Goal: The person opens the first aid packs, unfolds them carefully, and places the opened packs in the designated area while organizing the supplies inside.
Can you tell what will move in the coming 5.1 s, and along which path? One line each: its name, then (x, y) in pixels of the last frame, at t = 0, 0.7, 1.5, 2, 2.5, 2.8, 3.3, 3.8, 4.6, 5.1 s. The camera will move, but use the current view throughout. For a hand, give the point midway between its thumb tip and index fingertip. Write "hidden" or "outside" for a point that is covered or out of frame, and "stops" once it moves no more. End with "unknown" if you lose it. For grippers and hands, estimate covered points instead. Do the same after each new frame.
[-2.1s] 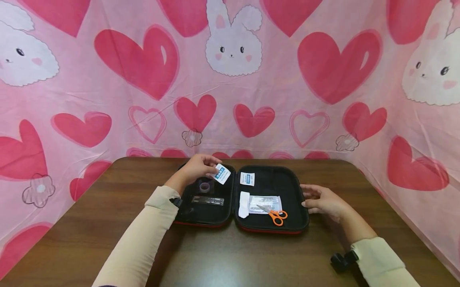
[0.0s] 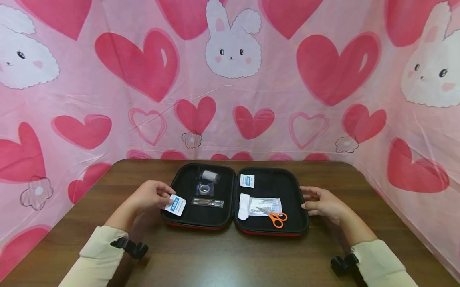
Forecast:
small white and blue wipe packet: (176, 205) (183, 211) (196, 214) stops
left hand: (172, 201) (181, 208) (189, 210) (190, 207) (186, 207) (185, 204) (173, 198) (166, 190) (170, 189) (171, 190)

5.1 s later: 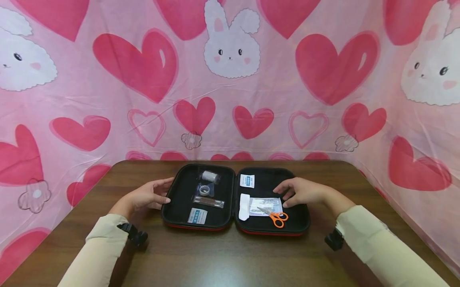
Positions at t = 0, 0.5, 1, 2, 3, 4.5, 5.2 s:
long translucent printed packet: (265, 206) (265, 207) (265, 207) (278, 199) (296, 181) (276, 181) (267, 182)
right hand: (280, 201) (278, 207) (277, 204) (289, 194) (309, 171) (289, 174) (280, 179)

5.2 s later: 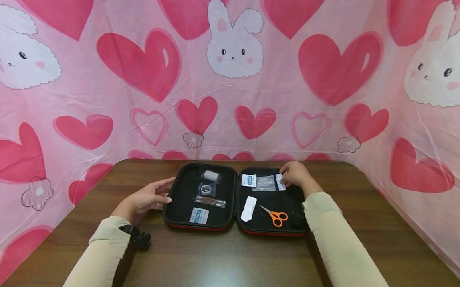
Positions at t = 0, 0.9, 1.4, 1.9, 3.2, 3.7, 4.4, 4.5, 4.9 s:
right hand: (281, 180) (276, 180) (278, 177) (271, 174) (252, 181) (257, 177) (257, 177) (258, 176) (264, 175)

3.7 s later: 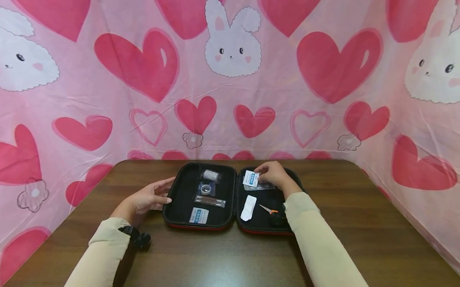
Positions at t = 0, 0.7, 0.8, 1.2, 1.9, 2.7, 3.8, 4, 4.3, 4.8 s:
small white and blue wipe packet: (251, 179) (251, 179) (250, 178) (257, 178) (274, 181) (288, 189) (279, 194) (278, 194) (271, 195) (268, 196)
right hand: (257, 177) (257, 176) (257, 176) (264, 175) (279, 176) (293, 184) (285, 190) (283, 190) (279, 191) (277, 192)

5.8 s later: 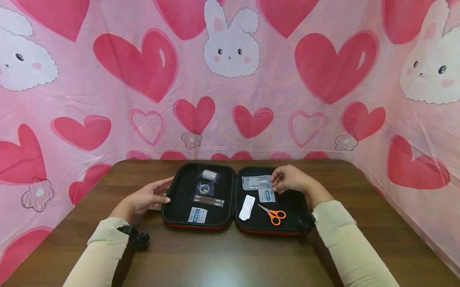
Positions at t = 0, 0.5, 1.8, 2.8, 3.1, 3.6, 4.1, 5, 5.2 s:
white adhesive bandage: (247, 207) (247, 207) (249, 209) (257, 199) (261, 196) (271, 191) (284, 189) (296, 200) (293, 202)
right hand: (273, 187) (261, 189) (253, 203) (267, 191) (271, 189) (283, 185) (297, 185) (309, 197) (305, 199)

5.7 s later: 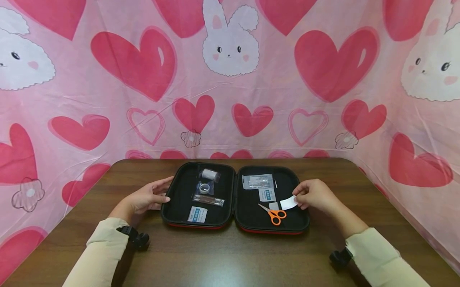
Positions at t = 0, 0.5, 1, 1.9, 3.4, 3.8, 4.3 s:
white adhesive bandage: (284, 204) (273, 207) (267, 208) (263, 209) stops
orange-handled scissors: (273, 214) (273, 214) (273, 214) (273, 214) (286, 210) (298, 208) (305, 211)
right hand: (295, 200) (286, 205) (282, 207) (283, 205) (294, 204) (306, 202) (310, 204)

